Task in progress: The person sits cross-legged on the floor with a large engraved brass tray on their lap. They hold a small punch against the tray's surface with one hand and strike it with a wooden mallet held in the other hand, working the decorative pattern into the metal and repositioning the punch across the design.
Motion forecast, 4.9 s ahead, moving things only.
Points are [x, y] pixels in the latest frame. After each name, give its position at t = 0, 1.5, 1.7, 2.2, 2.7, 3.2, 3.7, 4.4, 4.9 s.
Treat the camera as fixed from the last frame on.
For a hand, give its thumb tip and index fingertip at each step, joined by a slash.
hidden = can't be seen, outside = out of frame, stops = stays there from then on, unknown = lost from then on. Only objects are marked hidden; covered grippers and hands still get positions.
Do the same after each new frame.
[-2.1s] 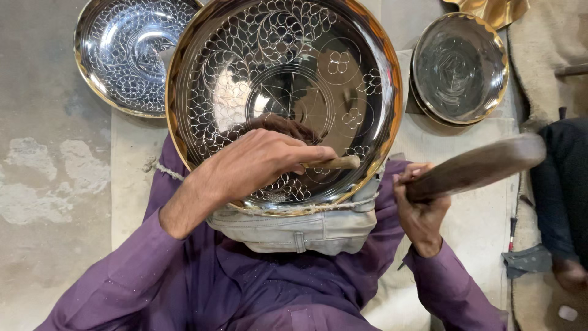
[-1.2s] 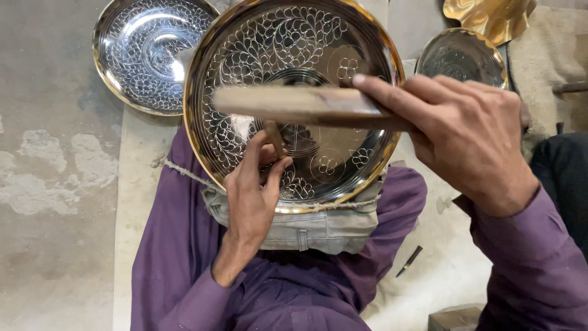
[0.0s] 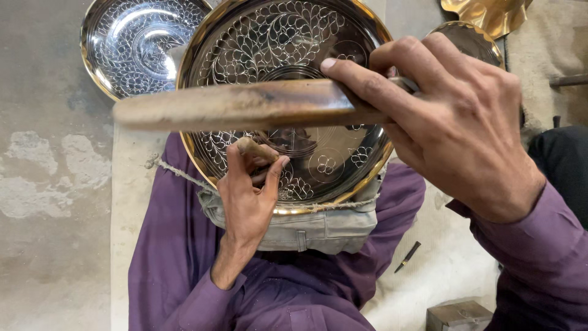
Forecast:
long wooden mallet stick: [303, 102] [349, 63] [342, 77] [363, 78] [381, 88] [408, 90] [412, 116] [417, 158] [427, 105]
small engraving punch: [257, 153] [290, 138] [293, 138] [296, 140] [304, 145] [307, 147] [310, 137] [331, 157] [312, 136]
left hand: [283, 157]/[262, 151] [292, 161]/[283, 129] [293, 163]/[286, 128] [294, 165]/[289, 131] [297, 169]/[300, 133] [295, 170]/[302, 137] [296, 158]/[312, 126] [283, 150]/[332, 146] [292, 161]/[309, 126]
right hand: [364, 113]/[336, 74] [399, 120]/[390, 60] [405, 104]/[396, 59] [403, 113]/[405, 75] [397, 133]/[399, 97] [398, 146]/[408, 115] [420, 162]/[434, 135] [404, 179]/[424, 163] [409, 153]/[429, 118]

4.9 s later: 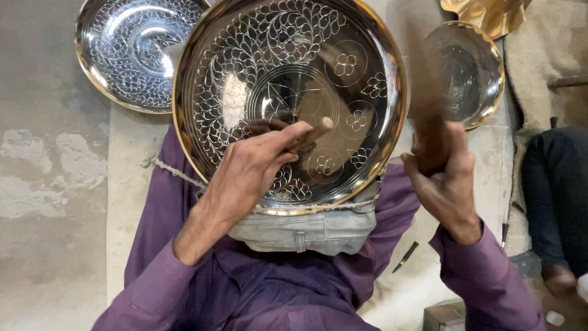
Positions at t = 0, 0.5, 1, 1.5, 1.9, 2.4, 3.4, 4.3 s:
long wooden mallet stick: [427, 106] [326, 99] [319, 108] [305, 101] [287, 118] [322, 112] [340, 108] [340, 75]
small engraving punch: [311, 136] [259, 138] [254, 149] [254, 150] [256, 153] [259, 150] [274, 141] [287, 135]
left hand: [291, 161]/[308, 125] [279, 153]/[256, 131] [279, 154]/[258, 148] [281, 154]/[257, 144] [278, 155]/[253, 145] [280, 154]/[263, 142] [286, 154]/[270, 128] [291, 162]/[282, 128]
right hand: [408, 154]/[428, 118] [377, 102]/[333, 65] [342, 105]/[306, 66] [367, 109]/[332, 68] [361, 107]/[315, 74] [345, 105]/[309, 71] [383, 105]/[358, 81] [394, 119]/[379, 85]

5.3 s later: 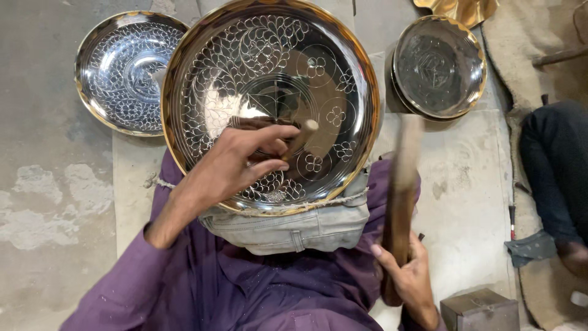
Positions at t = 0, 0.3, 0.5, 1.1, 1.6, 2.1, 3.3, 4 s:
long wooden mallet stick: [401, 210] [412, 180] [417, 142] [317, 108] [279, 98] [309, 104] [334, 100] [365, 137]
small engraving punch: [300, 140] [261, 144] [261, 148] [262, 153] [253, 156] [254, 158] [270, 154] [299, 157]
left hand: [283, 167]/[299, 133] [272, 168]/[261, 134] [272, 170]/[259, 139] [274, 175]/[261, 143] [271, 174]/[247, 150] [273, 173]/[247, 151] [276, 174]/[264, 143] [288, 178]/[297, 148]
right hand: [372, 248]/[380, 232] [376, 225]/[387, 211] [377, 198]/[390, 186] [365, 115]/[338, 76] [333, 117]/[298, 64] [346, 109]/[297, 78] [392, 121]/[364, 73] [416, 156]/[395, 119]

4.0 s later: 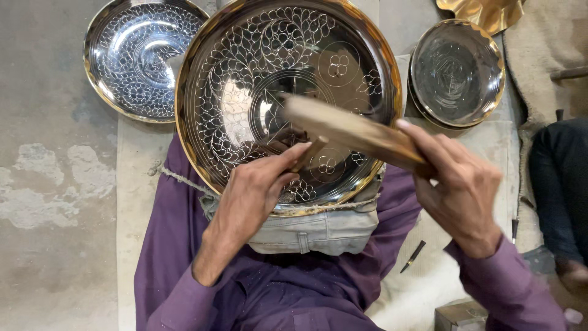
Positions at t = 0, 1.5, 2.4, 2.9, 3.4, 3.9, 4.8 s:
long wooden mallet stick: [377, 141] [356, 120] [465, 175] [406, 196] [400, 183] [352, 99] [359, 172]
small engraving punch: [308, 155] [265, 153] [294, 151] [315, 175] [309, 163] [271, 141] [303, 158]
left hand: [294, 176]/[307, 146] [279, 172]/[258, 143] [281, 175]/[294, 135] [281, 184]/[312, 168] [279, 172]/[306, 148] [270, 167]/[266, 134] [286, 177]/[305, 147]
right hand: [426, 163]/[409, 124] [387, 116]/[344, 92] [355, 204]/[376, 193] [367, 240]/[390, 223] [376, 236]/[395, 199] [392, 166]/[382, 97] [385, 230]/[392, 188]

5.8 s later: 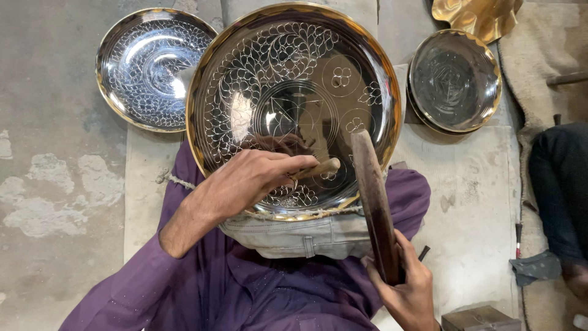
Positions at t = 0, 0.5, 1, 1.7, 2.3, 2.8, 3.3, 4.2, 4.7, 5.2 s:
long wooden mallet stick: [377, 210] [380, 209] [364, 196] [397, 122] [359, 114] [363, 122] [364, 118] [401, 146] [374, 192] [378, 173]
small engraving punch: [315, 170] [319, 172] [312, 169] [291, 142] [267, 144] [263, 150] [267, 146] [324, 161] [321, 180] [324, 167]
left hand: [290, 183]/[313, 158] [292, 183]/[316, 158] [285, 185]/[307, 159] [283, 167]/[286, 131] [280, 164]/[264, 136] [278, 164]/[258, 142] [278, 166]/[264, 136] [300, 177]/[325, 155] [303, 176]/[335, 171] [292, 171]/[329, 157]
right hand: [366, 263]/[390, 229] [366, 258]/[390, 224] [377, 251]/[390, 212] [405, 180]/[432, 133] [392, 138]/[371, 89] [390, 123]/[348, 100] [397, 120]/[360, 92] [406, 185]/[417, 157] [390, 203]/[398, 186] [399, 197]/[405, 181]

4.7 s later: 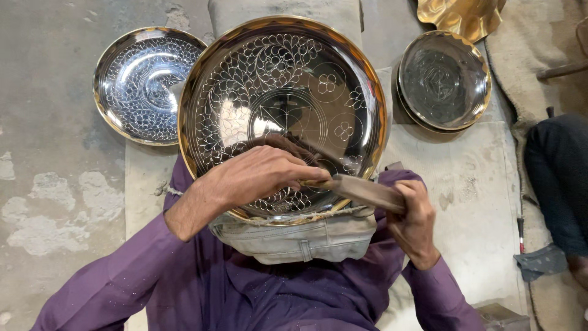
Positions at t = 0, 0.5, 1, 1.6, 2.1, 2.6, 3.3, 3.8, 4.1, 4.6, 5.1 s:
long wooden mallet stick: [372, 194] [375, 174] [391, 162] [416, 190] [392, 188] [379, 191] [424, 188] [393, 99] [337, 122] [349, 131] [364, 147]
small engraving punch: [317, 184] [319, 171] [309, 156] [324, 174] [324, 181] [321, 179] [292, 153] [287, 157] [284, 156] [293, 157] [313, 163]
left hand: [299, 181]/[330, 175] [288, 176]/[324, 161] [295, 179]/[308, 141] [297, 186]/[324, 167] [300, 184]/[328, 171] [283, 175]/[327, 169] [298, 179]/[290, 144] [294, 176]/[285, 145] [295, 178]/[282, 140] [296, 175]/[291, 148] [300, 183]/[311, 149]
right hand: [389, 204]/[395, 186] [397, 197]/[402, 181] [401, 193]/[407, 165] [394, 207]/[399, 186] [402, 214]/[408, 194] [396, 210]/[398, 197] [385, 213]/[391, 215] [405, 161]/[423, 112] [384, 138]/[359, 95] [391, 139]/[370, 100] [409, 177]/[394, 130]

